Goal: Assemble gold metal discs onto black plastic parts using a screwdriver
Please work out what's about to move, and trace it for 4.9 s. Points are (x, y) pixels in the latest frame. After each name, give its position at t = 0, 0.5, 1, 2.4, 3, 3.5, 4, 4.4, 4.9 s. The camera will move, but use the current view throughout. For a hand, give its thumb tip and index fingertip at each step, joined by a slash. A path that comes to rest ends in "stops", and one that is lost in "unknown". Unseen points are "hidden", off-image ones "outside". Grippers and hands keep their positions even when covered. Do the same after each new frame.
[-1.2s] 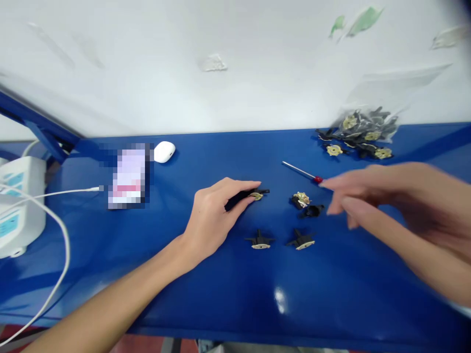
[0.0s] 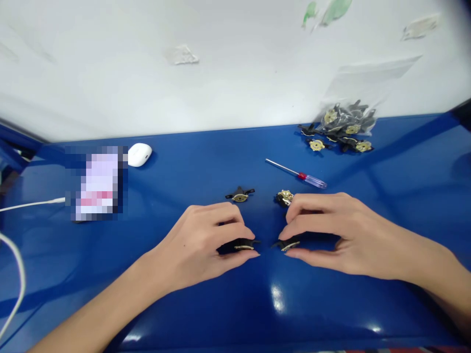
black plastic part with gold disc: (240, 195) (240, 195) (246, 205) (248, 205) (247, 206) (246, 205) (248, 205) hidden hidden
left hand: (256, 249)/(257, 243) (243, 210)/(247, 194) (238, 208)/(251, 195) (243, 207)/(251, 189) (243, 209)/(252, 191) (242, 211)/(251, 193) (247, 206)/(256, 191) (286, 204)/(278, 194) (291, 203)/(281, 199)
right hand: (291, 248)/(284, 244) (285, 247)/(283, 241) (298, 213)/(291, 212) (302, 219)/(296, 212) (305, 199)/(301, 200) (302, 199)/(298, 201) (302, 200)/(298, 202) (306, 198)/(303, 201) (315, 193)/(311, 198)

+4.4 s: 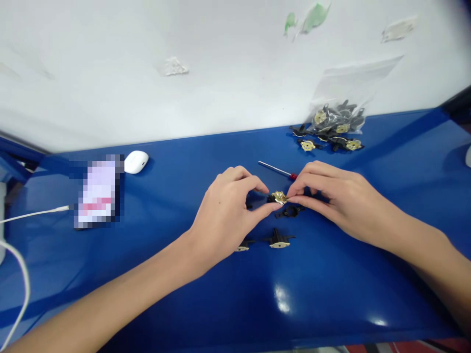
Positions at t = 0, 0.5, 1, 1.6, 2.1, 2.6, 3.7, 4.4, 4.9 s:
small black plastic insert: (271, 199) (273, 198) (274, 201) (264, 212) (268, 212) (270, 211) (255, 186) (267, 200) (256, 207)
left hand: (277, 204)/(268, 196) (282, 204)/(272, 200) (277, 207)/(275, 202) (271, 222)/(270, 214) (269, 217)/(276, 216) (273, 219)/(275, 215) (256, 196)/(256, 182) (267, 204)/(265, 192) (256, 206)/(253, 196)
right hand: (295, 198)/(293, 201) (302, 193)/(300, 198) (298, 199)/(297, 202) (285, 215)/(282, 217) (286, 214)/(284, 220) (288, 215)/(283, 220) (285, 188)/(284, 206) (272, 199)/(270, 200) (282, 189)/(281, 194)

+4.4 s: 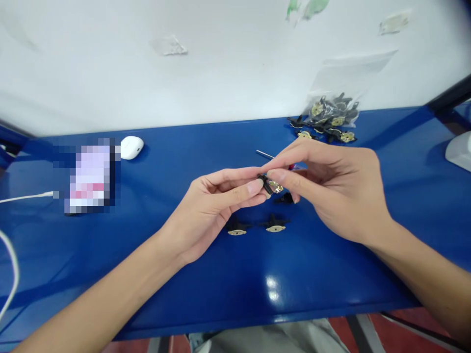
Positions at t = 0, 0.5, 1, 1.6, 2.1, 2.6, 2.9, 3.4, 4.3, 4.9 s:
small black plastic insert: (264, 182) (252, 188) (252, 185) (251, 185) (250, 185) (250, 185) (251, 184) (254, 189) (259, 196) (256, 193)
left hand: (265, 183)/(263, 172) (254, 186)/(251, 176) (254, 184)/(249, 174) (256, 185)/(249, 175) (256, 185)/(249, 175) (254, 184)/(249, 175) (255, 184)/(249, 174) (259, 189)/(252, 179) (261, 196)/(256, 185) (259, 197)/(254, 181)
right hand: (269, 177)/(267, 177) (278, 175)/(277, 180) (278, 182)/(277, 187) (278, 184)/(276, 189) (279, 184)/(276, 188) (278, 185)/(278, 190) (283, 188)/(284, 194) (270, 181)/(270, 193) (261, 195)/(260, 187) (253, 203)/(257, 184)

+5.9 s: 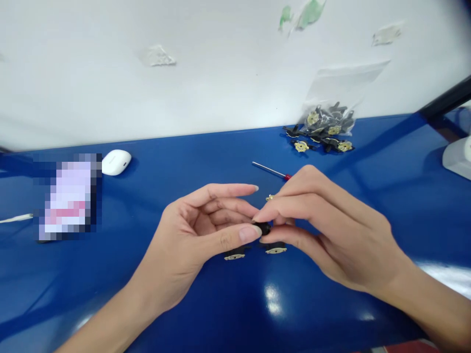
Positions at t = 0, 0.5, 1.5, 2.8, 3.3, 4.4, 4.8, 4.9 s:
small black plastic insert: (262, 228) (301, 176) (301, 175) (263, 214) (262, 225) (259, 219) (257, 216) (258, 215)
left hand: (259, 226)/(255, 192) (280, 204)/(281, 206) (282, 179)/(280, 186) (252, 197)/(252, 210) (259, 199)/(262, 223) (255, 210)/(272, 213) (256, 208)/(271, 209) (255, 207)/(270, 209)
right hand: (264, 233)/(257, 230) (305, 178)/(298, 173) (305, 180)/(303, 175) (268, 225)/(261, 213) (268, 234)/(267, 225) (267, 228)/(255, 209) (262, 225)/(255, 211) (260, 226)/(254, 211)

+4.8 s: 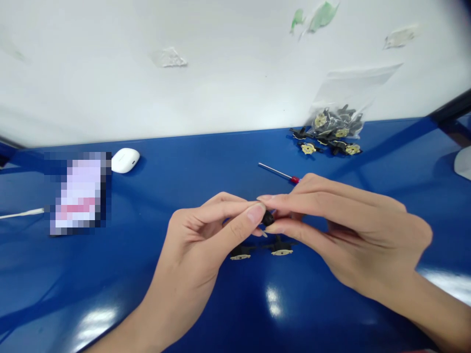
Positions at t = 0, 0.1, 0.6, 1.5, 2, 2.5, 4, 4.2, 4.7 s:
small black plastic insert: (267, 217) (268, 216) (263, 218) (277, 237) (281, 254) (275, 249) hidden (342, 140) (348, 138)
left hand: (266, 209)/(282, 210) (265, 207)/(281, 211) (265, 212)/(278, 233) (278, 238)/(294, 247) (284, 262)/(285, 250) (286, 271)/(253, 222) (381, 257)/(339, 209) (323, 230)/(319, 211) (309, 225)/(310, 217)
right hand: (271, 225)/(266, 211) (269, 227)/(264, 211) (273, 221)/(258, 218) (284, 245)/(264, 238) (285, 268)/(261, 265) (272, 264)/(264, 244) (329, 174)/(320, 166) (346, 148)/(345, 139) (352, 147)/(349, 141)

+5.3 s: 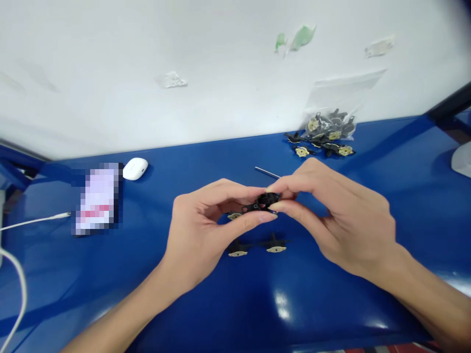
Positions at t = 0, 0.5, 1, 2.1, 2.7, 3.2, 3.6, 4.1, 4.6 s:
black plastic housing: (258, 206) (254, 208) (252, 209) (252, 214) (250, 216) (249, 215) (249, 213) (248, 214) (254, 220)
small black plastic insert: (270, 200) (266, 204) (264, 205) (262, 212) (258, 215) (255, 214) (254, 213) (252, 212) (256, 216)
left hand: (276, 218)/(273, 195) (270, 225)/(267, 193) (262, 220)/(265, 201) (258, 217)/(256, 202) (266, 228)/(244, 206) (265, 230)/(241, 207) (263, 233)/(234, 219) (253, 231)/(232, 222) (256, 238)/(241, 224)
right hand: (277, 200)/(271, 197) (271, 206)/(265, 200) (270, 208)/(264, 201) (270, 217)/(257, 209) (268, 222)/(258, 223) (270, 218)/(255, 220) (269, 217)/(254, 221) (273, 215)/(250, 217) (258, 223)/(257, 208)

